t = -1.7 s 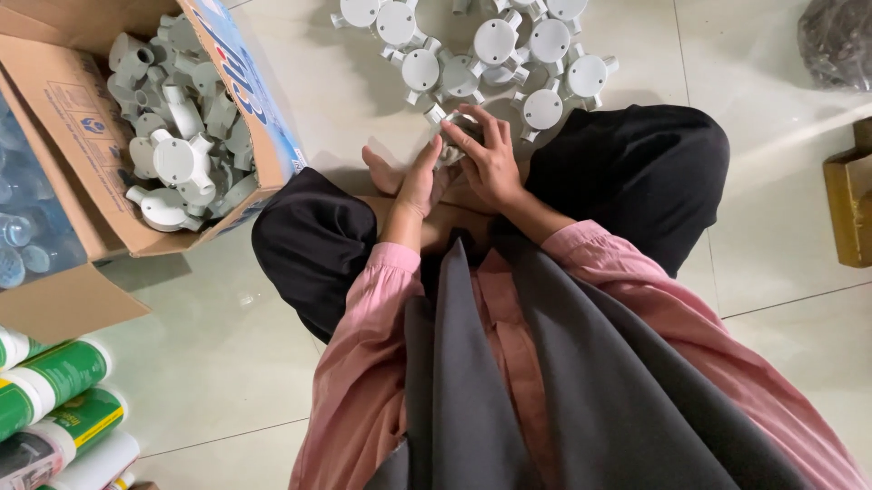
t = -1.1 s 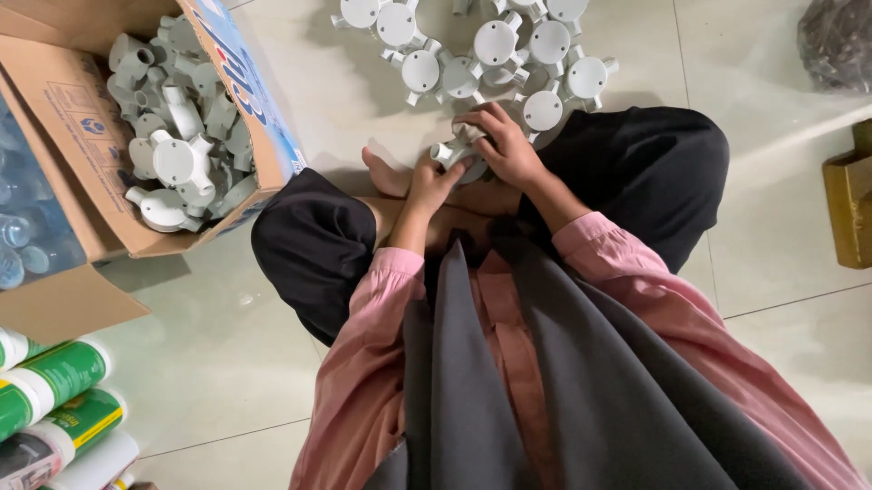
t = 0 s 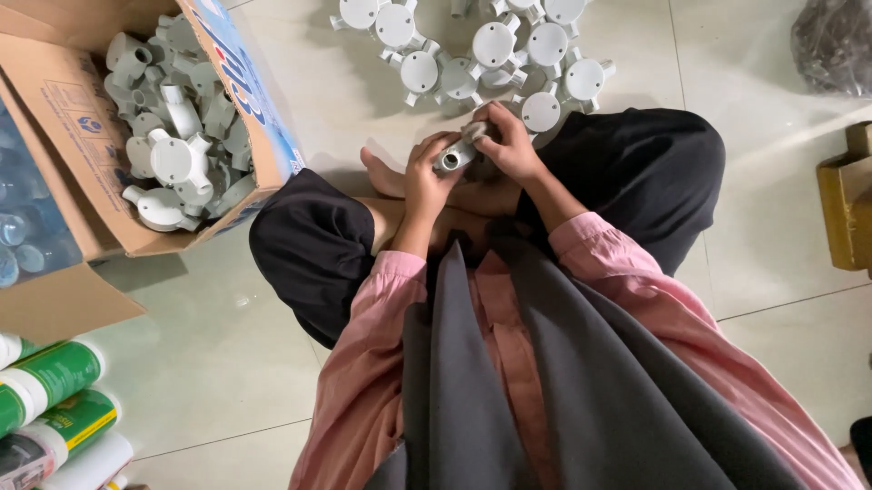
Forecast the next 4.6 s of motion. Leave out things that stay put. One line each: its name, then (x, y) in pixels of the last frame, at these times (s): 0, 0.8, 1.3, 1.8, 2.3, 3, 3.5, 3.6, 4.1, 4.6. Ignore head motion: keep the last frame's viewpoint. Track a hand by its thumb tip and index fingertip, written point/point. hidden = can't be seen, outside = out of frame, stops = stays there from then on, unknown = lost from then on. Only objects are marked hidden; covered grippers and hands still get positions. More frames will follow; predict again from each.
gray-brown cleaning cloth: (481, 140) (467, 140) (450, 148) (491, 130) (498, 118) (450, 154) (472, 138) (478, 138) (445, 146) (459, 143)
white round junction box: (458, 155) (443, 149) (443, 154) (447, 147) (445, 148) (442, 158) (447, 150) (451, 148) (437, 164) (443, 158)
left hand: (466, 159)/(458, 134) (460, 151)/(439, 132) (457, 160)/(436, 139) (465, 149)/(445, 131) (461, 152)/(435, 129) (456, 157)/(445, 142) (457, 144)/(443, 133) (465, 153)/(441, 135) (447, 148)/(428, 138) (459, 159)/(438, 137)
right hand: (475, 141)/(472, 125) (470, 150)/(456, 117) (456, 155)/(441, 130) (501, 111)/(491, 104) (512, 111)/(515, 75) (459, 156)/(445, 138) (468, 139)/(462, 125) (473, 129)/(468, 122) (445, 174)/(429, 149) (455, 156)/(450, 135)

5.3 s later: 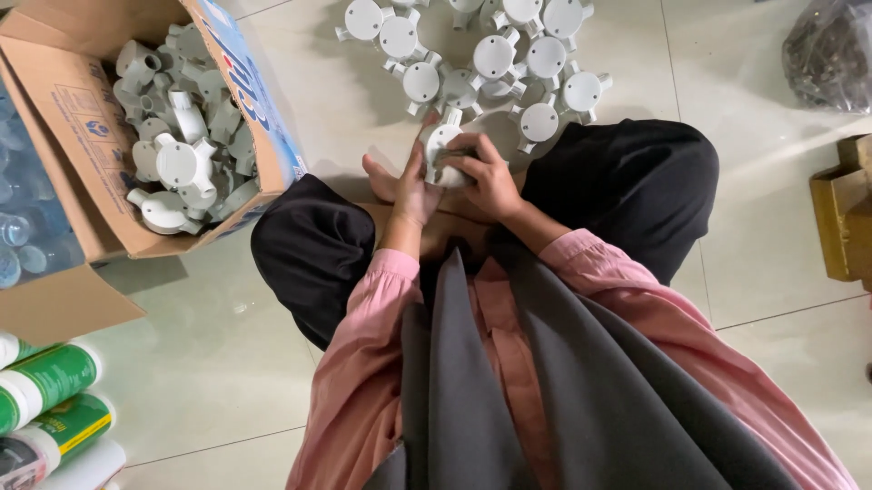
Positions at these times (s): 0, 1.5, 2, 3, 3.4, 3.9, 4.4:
gray-brown cleaning cloth: (458, 169) (361, 214) (326, 204) (495, 117) (553, 84) (555, 78) (457, 152)
white round junction box: (443, 148) (223, 188) (230, 146) stops
white round junction box: (493, 56) (493, 56) (493, 56) (493, 56) (493, 56) (487, 75) (433, 152)
left hand: (419, 129)/(437, 115) (194, 196)/(127, 194) (205, 165)/(160, 147) (521, 163)/(515, 123) (500, 105)/(481, 42) (494, 98)/(480, 44) (451, 159)/(429, 128)
right hand: (465, 171)/(440, 159) (336, 164)/(333, 185) (324, 216)/(311, 182) (501, 102)/(491, 91) (559, 81)/(569, 72) (554, 80)/(570, 63) (449, 160)/(441, 123)

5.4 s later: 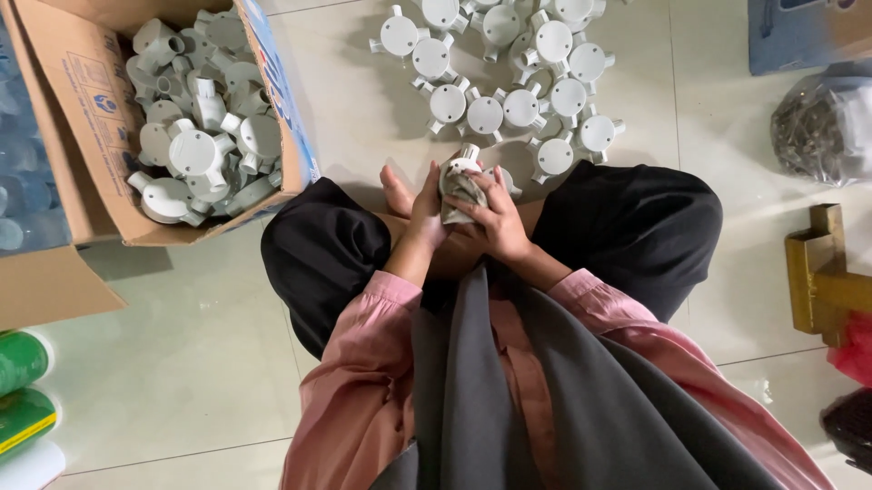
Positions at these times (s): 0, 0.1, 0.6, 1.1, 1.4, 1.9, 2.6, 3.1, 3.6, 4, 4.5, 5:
gray-brown cleaning cloth: (462, 195) (483, 169) (485, 151) (486, 156) (526, 125) (513, 146) (501, 160) (504, 149) (498, 186) (477, 174) (487, 174) (520, 157)
white round junction box: (461, 174) (464, 177) (470, 188) (470, 188) (476, 183) (470, 183) (479, 202) (466, 196) (452, 189) (436, 170) (436, 164) (443, 166)
left hand: (443, 157)/(471, 150) (446, 151)/(473, 145) (484, 203)/(477, 158) (472, 201)/(468, 156) (475, 191)/(480, 152) (470, 192)/(476, 152) (480, 210)/(485, 192) (464, 195)/(475, 163) (442, 165)/(451, 166) (434, 157)/(428, 142) (430, 152)/(423, 137) (444, 168)/(430, 148)
right hand: (457, 213)/(451, 195) (475, 188)/(467, 166) (482, 181)/(467, 157) (486, 177)/(473, 156) (523, 142)/(514, 128) (520, 140)/(510, 128) (503, 158)/(493, 155) (498, 157)/(496, 139) (503, 184)/(488, 172) (470, 194)/(466, 175) (471, 183)/(482, 159) (515, 149)/(527, 136)

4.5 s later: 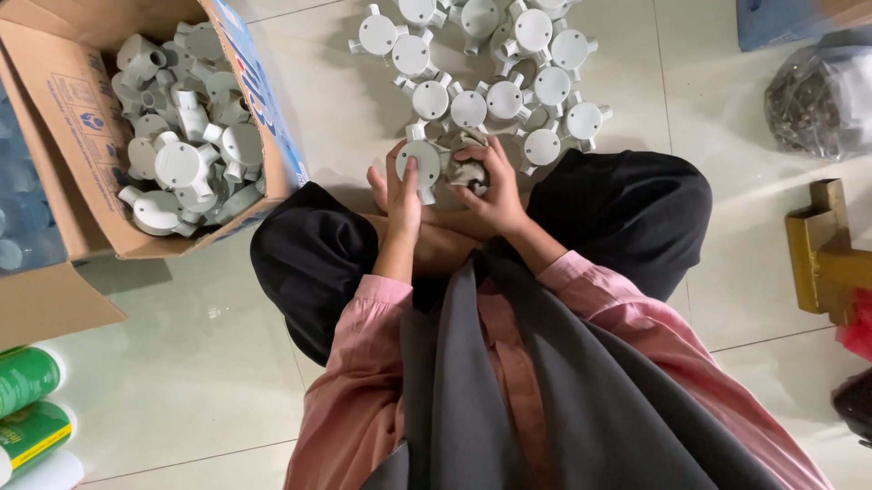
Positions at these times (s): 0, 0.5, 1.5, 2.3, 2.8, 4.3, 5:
gray-brown cleaning cloth: (467, 170) (502, 152) (490, 176) (474, 173) (455, 200) (481, 137) (441, 142)
white round junction box: (418, 163) (426, 165) (418, 167) (424, 168) (428, 168) (451, 172) (430, 171)
left hand: (410, 152)/(403, 137) (426, 167)/(412, 147) (419, 158)/(398, 151) (420, 159)/(391, 149) (412, 166)/(413, 146) (441, 160)/(439, 157) (413, 162)/(432, 190)
right hand: (452, 181)/(460, 156) (496, 144)/(508, 129) (487, 187)/(479, 172) (454, 176)/(467, 157) (440, 205)/(450, 201) (479, 136)/(469, 123) (443, 157)/(427, 138)

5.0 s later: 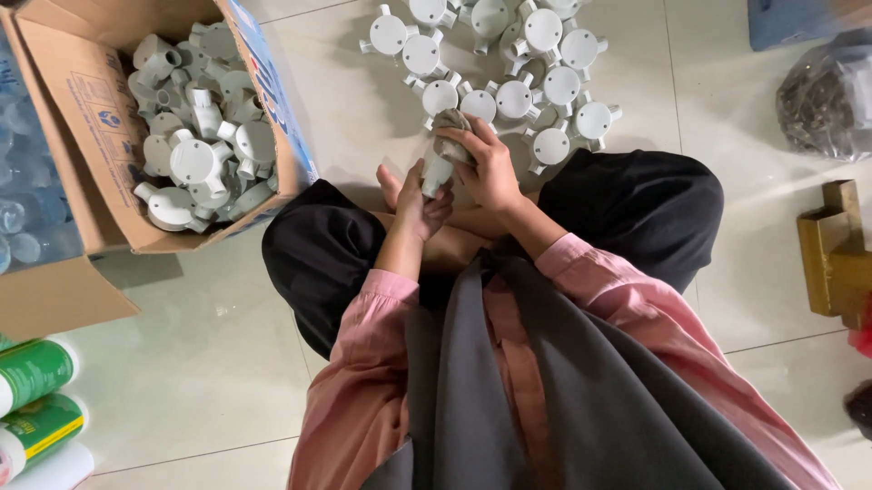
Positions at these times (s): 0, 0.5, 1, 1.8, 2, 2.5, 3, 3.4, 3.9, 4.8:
gray-brown cleaning cloth: (452, 136) (402, 132) (348, 169) (424, 201) (456, 193) (546, 154) (549, 134) (505, 161) stops
white round junction box: (439, 166) (428, 156) (270, 161) (133, 87) stops
white round junction box: (497, 171) (497, 171) (497, 171) (497, 171) (496, 173) (495, 179) (484, 157) (470, 178) (474, 175) (469, 171)
left hand: (423, 156)/(442, 184) (382, 155)/(422, 179) (208, 207)/(221, 207) (242, 125)/(178, 99) (276, 116)/(226, 73) (488, 207)/(492, 167) (497, 173)/(483, 129) (492, 183)/(471, 155) (486, 182)/(479, 154) (483, 177)/(469, 156)
right hand: (454, 151)/(438, 132) (409, 147)/(387, 129) (345, 150)/(340, 135) (427, 183)/(424, 183) (460, 180)/(450, 165) (549, 158)/(547, 122) (561, 136)/(555, 95) (500, 164)/(494, 142) (504, 162)/(500, 139) (504, 152)/(494, 138)

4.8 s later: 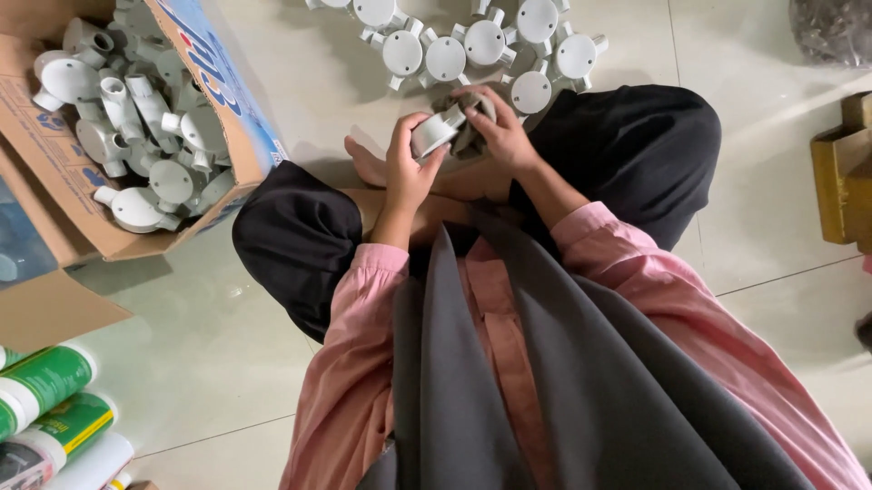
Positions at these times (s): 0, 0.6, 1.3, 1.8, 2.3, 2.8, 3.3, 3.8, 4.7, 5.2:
gray-brown cleaning cloth: (470, 120) (459, 134) (489, 113) (509, 98) (478, 114) (452, 135) (461, 132) (490, 112) (453, 137) (469, 121)
white round junction box: (435, 133) (415, 136) (442, 136) (450, 139) (446, 135) (422, 128) (422, 128) (443, 141) (430, 136) (431, 123)
left hand: (446, 140)/(429, 118) (401, 129)/(382, 125) (439, 135)/(430, 127) (445, 143)/(432, 128) (454, 147)/(432, 126) (426, 132)/(402, 131) (428, 133)/(369, 120) (422, 132)/(425, 112) (432, 139)/(421, 116) (423, 133)/(384, 115)
right hand: (467, 110)/(455, 94) (447, 145)/(446, 122) (485, 98)/(480, 85) (502, 82)/(501, 68) (476, 101)/(471, 86) (442, 141)/(441, 103) (435, 149)/(442, 105) (459, 128)/(468, 90) (443, 155)/(431, 111) (456, 121)/(445, 92)

